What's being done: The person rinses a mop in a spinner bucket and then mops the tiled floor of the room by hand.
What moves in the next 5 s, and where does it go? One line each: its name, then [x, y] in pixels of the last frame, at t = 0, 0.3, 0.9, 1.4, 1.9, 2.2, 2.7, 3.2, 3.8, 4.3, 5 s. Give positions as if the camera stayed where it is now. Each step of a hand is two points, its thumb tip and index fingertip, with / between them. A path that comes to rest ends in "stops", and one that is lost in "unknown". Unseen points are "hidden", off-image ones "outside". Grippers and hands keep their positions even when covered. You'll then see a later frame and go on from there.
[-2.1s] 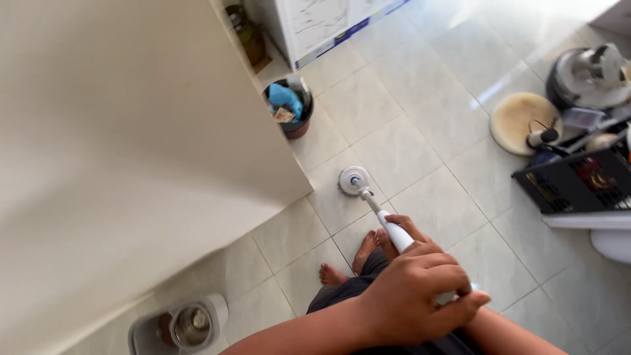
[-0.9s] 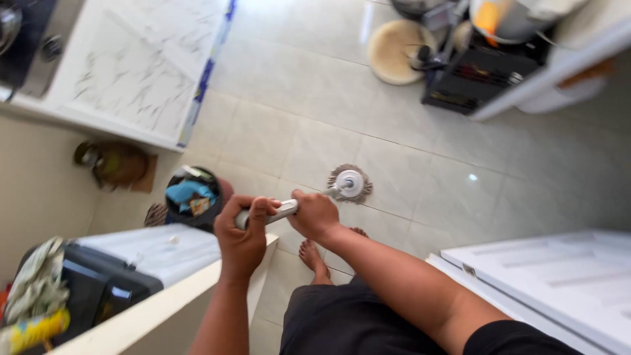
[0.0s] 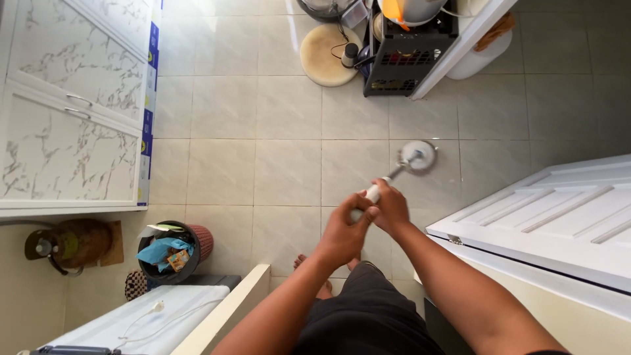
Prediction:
spin mop with white handle: [394, 174] [280, 173] [238, 200] [428, 184] [494, 176] [475, 140] [472, 109] [483, 126] [487, 90] [485, 92] [486, 135]
left hand: [376, 211]/[372, 209] [289, 206]/[283, 226] [210, 231]/[224, 236] [393, 195]/[391, 201] [462, 205]/[465, 196] [441, 178]/[439, 170] [463, 153]/[453, 147] [474, 179]/[465, 166] [470, 122]/[467, 122] [486, 142]/[481, 138] [504, 190]/[498, 193]
right hand: [363, 206]/[373, 183] [273, 208]/[275, 188] [234, 235]/[233, 216] [387, 206]/[399, 195] [446, 192]/[462, 180] [423, 170]/[434, 156] [438, 154]/[439, 135] [446, 163]/[461, 154] [454, 115]/[449, 109] [467, 115]/[453, 120] [453, 197]/[451, 182]

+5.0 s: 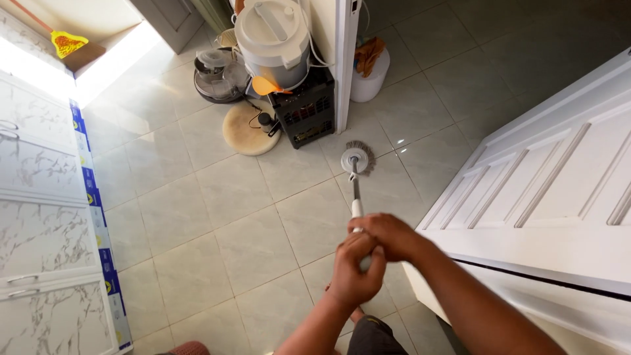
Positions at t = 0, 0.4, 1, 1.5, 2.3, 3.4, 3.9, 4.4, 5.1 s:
spin mop with white handle: [356, 192] [292, 258] [335, 276] [278, 311] outside outside outside outside outside
left hand: [378, 249]/[376, 253] [295, 339]/[296, 346] outside outside outside outside outside outside outside
right hand: [362, 253]/[355, 238] [285, 307]/[286, 289] [324, 303]/[337, 281] [293, 337]/[291, 316] outside outside outside outside outside

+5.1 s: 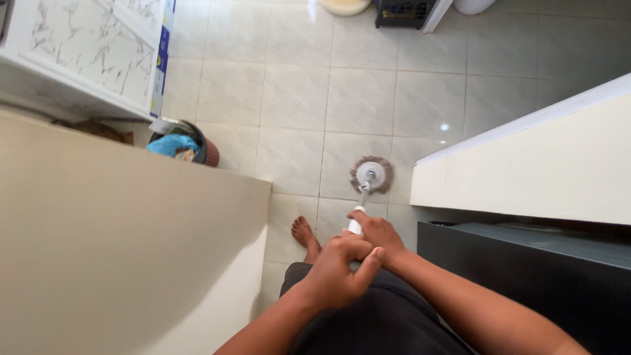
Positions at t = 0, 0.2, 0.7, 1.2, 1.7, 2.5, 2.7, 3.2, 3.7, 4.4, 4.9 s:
spin mop with white handle: [363, 198] [326, 215] [318, 234] [366, 256] [359, 314] outside outside outside outside outside outside
left hand: [379, 255]/[368, 270] [357, 276]/[346, 295] [332, 302]/[318, 324] [355, 319]/[346, 326] outside outside outside outside outside outside outside
right hand: [343, 232]/[350, 216] [317, 252]/[317, 234] [316, 275]/[306, 253] [345, 284]/[349, 266] [342, 326]/[353, 312] outside/[380, 345] outside/[351, 354] outside/[276, 354] outside/[342, 354] outside outside

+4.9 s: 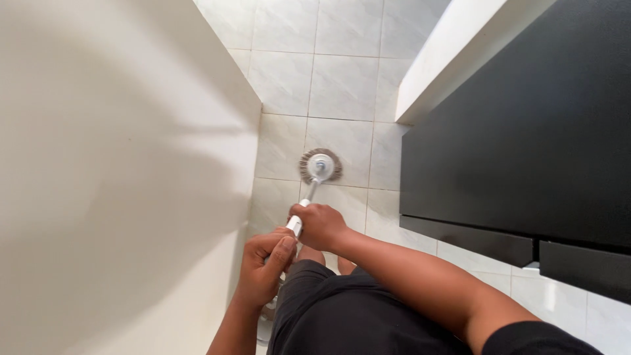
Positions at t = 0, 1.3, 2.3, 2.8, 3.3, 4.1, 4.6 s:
spin mop with white handle: [312, 191] [232, 228] [355, 275] [270, 296] [322, 299] [329, 348] [234, 346]
left hand: [289, 239]/[286, 266] [214, 291]/[216, 319] outside outside outside outside outside
right hand: [294, 231]/[291, 219] [244, 269]/[233, 251] [332, 309]/[331, 286] [280, 328]/[271, 308] [317, 319]/[314, 297] outside/[323, 344] outside/[243, 338]

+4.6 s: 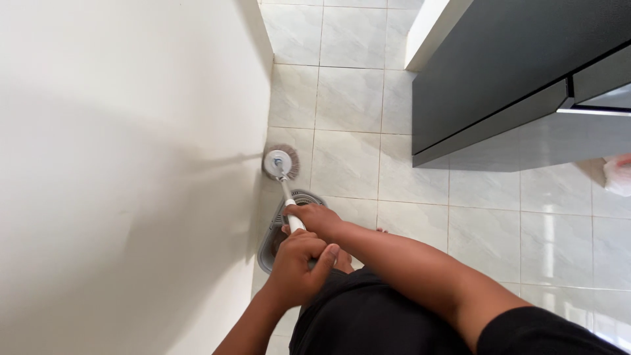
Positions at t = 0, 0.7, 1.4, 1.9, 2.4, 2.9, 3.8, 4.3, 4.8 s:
spin mop with white handle: [287, 191] [399, 203] [448, 226] [387, 212] [302, 235] [300, 270] outside outside [300, 333]
grey spinner mop bucket: [286, 233] [286, 233] [286, 233] [286, 233] [286, 233] [290, 240] [273, 316] [266, 345] [266, 345]
left hand: [334, 248]/[324, 266] [434, 272]/[417, 287] [497, 305]/[479, 314] [416, 277]/[410, 295] [333, 286]/[333, 305] [343, 339]/outside outside outside outside
right hand: [289, 230]/[285, 213] [384, 239]/[381, 220] [426, 251]/[420, 235] [377, 250]/[366, 226] [315, 264]/[300, 245] [317, 284]/[302, 273] outside outside [317, 348]/[309, 322]

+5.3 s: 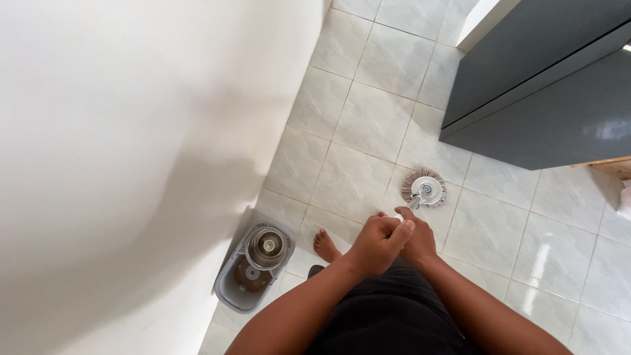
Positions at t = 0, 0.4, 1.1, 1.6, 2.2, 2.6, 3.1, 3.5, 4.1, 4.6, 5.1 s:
spin mop with white handle: [414, 203] [330, 186] [374, 182] [493, 183] [419, 102] [450, 97] [506, 143] [504, 142] [422, 91] [394, 89] [490, 155]
left hand: [409, 225]/[395, 249] [342, 226]/[341, 255] [368, 218]/[359, 240] [505, 204]/[480, 224] [447, 139]/[429, 165] [464, 118]/[461, 142] [525, 192]/[513, 213] [531, 199]/[515, 209] [410, 133]/[418, 147] [394, 104]/[391, 137] [464, 157]/[451, 188]
right hand: [387, 231]/[392, 213] [317, 228]/[319, 197] [356, 225]/[358, 195] [451, 213]/[462, 189] [385, 150]/[383, 129] [412, 139]/[409, 123] [455, 187]/[454, 181] [458, 192]/[455, 174] [380, 137]/[382, 126] [365, 138]/[362, 121] [435, 181]/[442, 171]

